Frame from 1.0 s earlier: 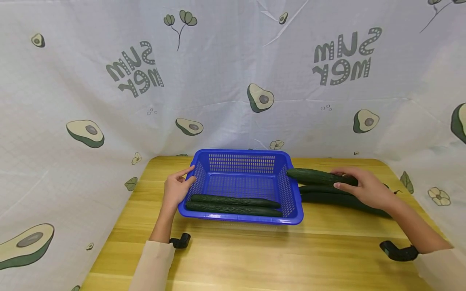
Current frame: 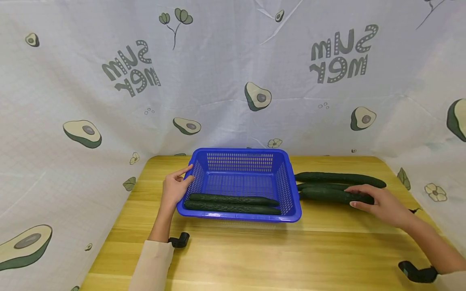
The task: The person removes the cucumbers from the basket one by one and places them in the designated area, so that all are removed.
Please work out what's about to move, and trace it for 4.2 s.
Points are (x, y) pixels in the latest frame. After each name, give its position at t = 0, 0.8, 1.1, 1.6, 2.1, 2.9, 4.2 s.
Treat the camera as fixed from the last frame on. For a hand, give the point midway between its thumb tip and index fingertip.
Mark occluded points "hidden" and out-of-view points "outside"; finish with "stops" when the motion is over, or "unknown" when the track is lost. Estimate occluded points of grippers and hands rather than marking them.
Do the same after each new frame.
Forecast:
dark green cucumber with thin stem: (352, 198) (352, 207) stops
right hand: (359, 199) (354, 207) (354, 209) (352, 209) (347, 199) (310, 179) (249, 184)

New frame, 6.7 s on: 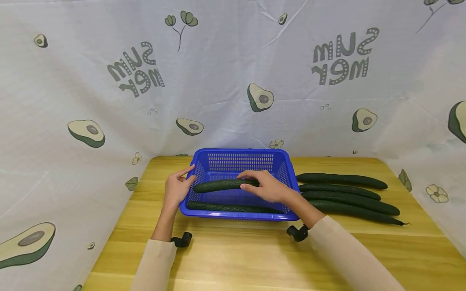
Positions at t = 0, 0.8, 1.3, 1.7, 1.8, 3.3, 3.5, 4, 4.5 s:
dark green cucumber: (240, 184) (246, 173) (274, 171) (298, 174) (306, 175) (357, 209) (357, 214) (356, 218) (355, 219)
right hand: (247, 184) (256, 175) (285, 173) (308, 176) (316, 177) (371, 210) (366, 215) (360, 220) (357, 222)

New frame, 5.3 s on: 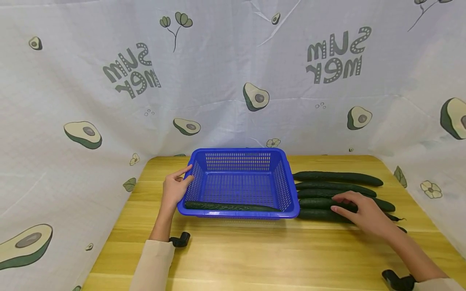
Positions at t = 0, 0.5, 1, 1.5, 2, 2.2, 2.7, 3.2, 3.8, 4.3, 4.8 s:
long dark green cucumber: (232, 207) (232, 207) (232, 207) (232, 207) (232, 207) (232, 207) (232, 207) (236, 194) (254, 181) (279, 179) (309, 183)
right hand: (343, 205) (315, 188) (283, 184) (255, 190) (242, 200) (244, 206) (245, 210) (247, 196) (264, 183) (293, 180) (325, 185)

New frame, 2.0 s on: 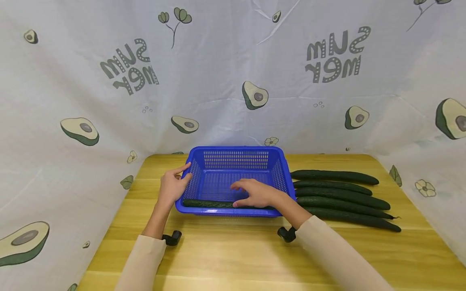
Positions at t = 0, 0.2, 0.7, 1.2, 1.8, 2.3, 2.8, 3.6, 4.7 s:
long dark green cucumber: (230, 205) (230, 205) (230, 205) (234, 192) (252, 179) (277, 177) (307, 182) (353, 194) hidden
right hand: (240, 198) (242, 204) (243, 207) (245, 194) (263, 181) (291, 179) (323, 184) (373, 197) unknown

